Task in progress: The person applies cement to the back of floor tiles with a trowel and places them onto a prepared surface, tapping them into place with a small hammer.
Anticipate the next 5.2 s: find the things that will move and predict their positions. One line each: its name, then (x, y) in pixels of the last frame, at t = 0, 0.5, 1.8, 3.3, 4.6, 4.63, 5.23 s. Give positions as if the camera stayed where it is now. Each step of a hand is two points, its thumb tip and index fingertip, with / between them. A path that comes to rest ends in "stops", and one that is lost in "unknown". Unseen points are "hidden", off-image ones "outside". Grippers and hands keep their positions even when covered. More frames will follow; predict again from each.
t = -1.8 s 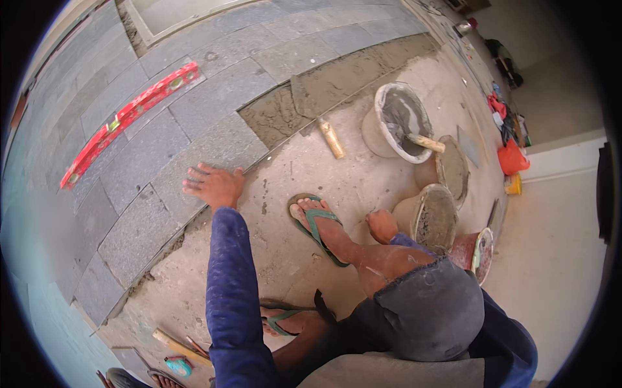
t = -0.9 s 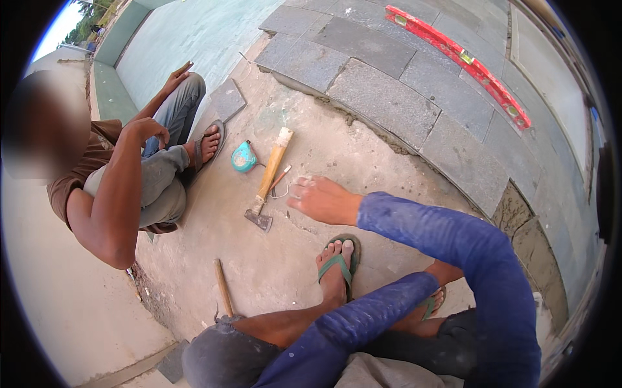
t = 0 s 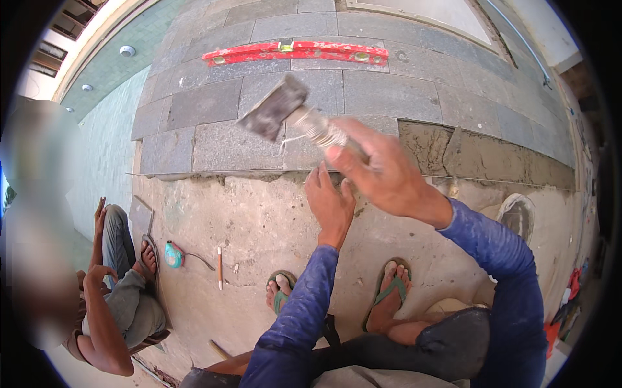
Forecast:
small hammer with wooden handle: (332, 139) (461, 230) (404, 129) (368, 134) (307, 139) (306, 140) (397, 143)
left hand: (349, 182)/(318, 163) (357, 160)/(323, 131) (344, 165)/(303, 139) unknown
right hand: (331, 155)/(329, 122) (488, 214)/(495, 192) (415, 136)/(424, 125) (387, 139)/(394, 128) (325, 141)/(330, 125) (328, 139)/(333, 124) (411, 152)/(418, 144)

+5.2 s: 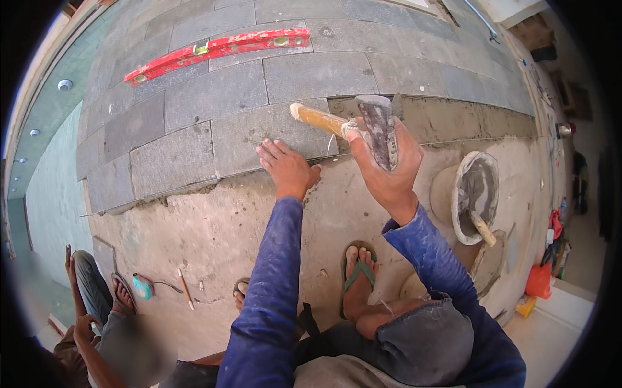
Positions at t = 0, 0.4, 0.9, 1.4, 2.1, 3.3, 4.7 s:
small hammer with wooden handle: (336, 125) (273, 123) (240, 156) (227, 159) (283, 125) (355, 140) (309, 144)
right hand: (355, 133)/(363, 122) (295, 141)/(302, 116) (256, 159)/(258, 138) (248, 170)/(254, 150) (298, 134)/(306, 115) (371, 145)/(379, 133) (329, 147)/(337, 133)

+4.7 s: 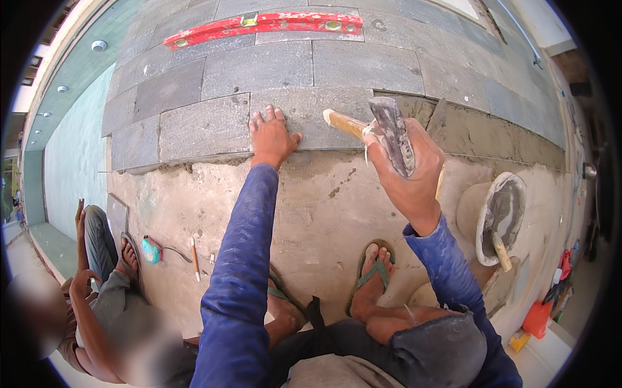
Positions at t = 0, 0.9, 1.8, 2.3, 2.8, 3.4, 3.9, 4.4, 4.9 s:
small hammer with wooden handle: (360, 130) (325, 103) (301, 121) (276, 119) (282, 109) (313, 100) (232, 110) (320, 98) (339, 105)
right hand: (380, 137)/(390, 124) (344, 119)/(352, 103) (320, 118)/(326, 103) (297, 117)/(301, 101) (295, 105)/(302, 93) (334, 105)/(346, 78) (247, 111)/(253, 98) (344, 106)/(355, 81) (350, 111)/(359, 100)

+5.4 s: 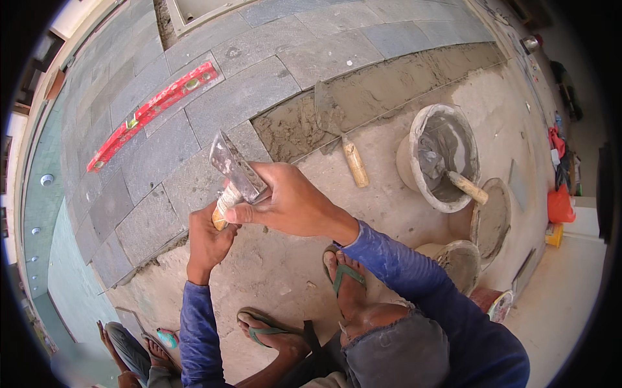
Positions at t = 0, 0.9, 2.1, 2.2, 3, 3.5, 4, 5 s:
small hammer with wooden handle: (226, 204) (221, 278) (364, 274) (361, 273) (379, 262) (375, 224) (377, 227) (170, 178)
pointed trowel with wooden handle: (344, 139) (381, 190) (390, 197) stops
left hand: (243, 215)/(235, 207) (232, 288)/(222, 294) (251, 213)/(245, 202) (241, 198)/(238, 189) (295, 236)/(292, 232) (262, 206)/(260, 202) (253, 196)/(249, 193) (230, 194)/(207, 178)
right hand: (240, 205)/(247, 186) (372, 210)/(385, 203) (386, 220)/(380, 226) (391, 218)/(384, 222) (412, 209)/(402, 204) (419, 193)/(420, 177) (421, 191)/(421, 175) (183, 178)/(183, 158)

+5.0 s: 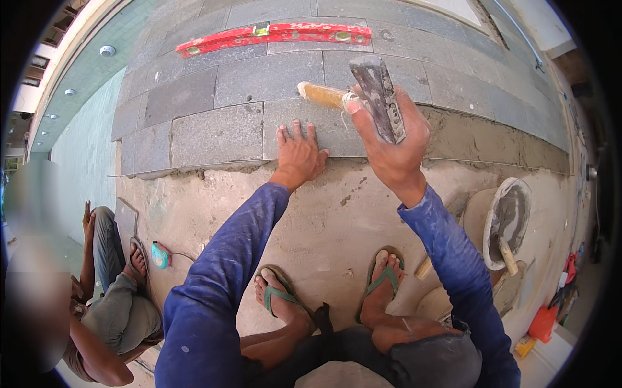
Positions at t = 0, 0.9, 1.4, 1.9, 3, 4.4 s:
small hammer with wooden handle: (337, 99) (306, 102) (341, 93) (308, 94) (288, 106) (346, 129)
right hand: (355, 108)/(366, 91) (316, 99)/(329, 91) (356, 90)/(365, 82) (325, 91)/(334, 79) (294, 101)/(305, 90) (359, 122)/(372, 114)

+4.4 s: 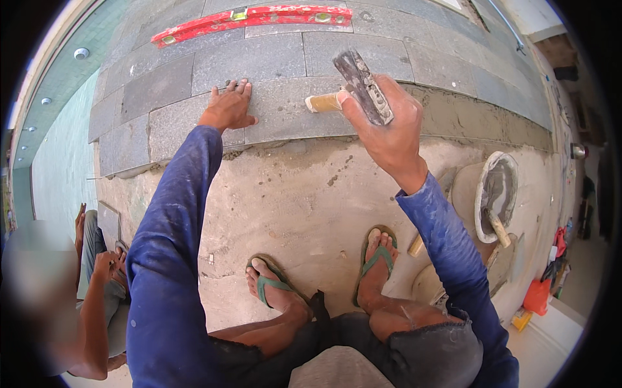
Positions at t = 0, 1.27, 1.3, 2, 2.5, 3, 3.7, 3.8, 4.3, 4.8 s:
small hammer with wooden handle: (333, 102) (487, 177) (493, 188) (507, 311) (503, 299) (501, 301) (504, 320) (504, 321) (399, 235) (321, 255)
left hand: (253, 121)/(247, 84) (290, 118)/(275, 90) (293, 118)/(278, 90) (304, 107)/(282, 82) (373, 153)/(363, 116) (263, 174)/(246, 152) (377, 257)/(359, 262) (382, 260)/(365, 262) (380, 275)/(387, 262) (284, 235)/(303, 231)
right hand: (347, 94)/(360, 86) (513, 169)/(518, 160) (521, 180)/(525, 172) (540, 293)/(548, 287) (532, 276)/(533, 275) (511, 282)/(520, 274) (493, 319)/(501, 317) (492, 324)/(503, 318) (403, 250)/(399, 224) (349, 273)/(350, 248)

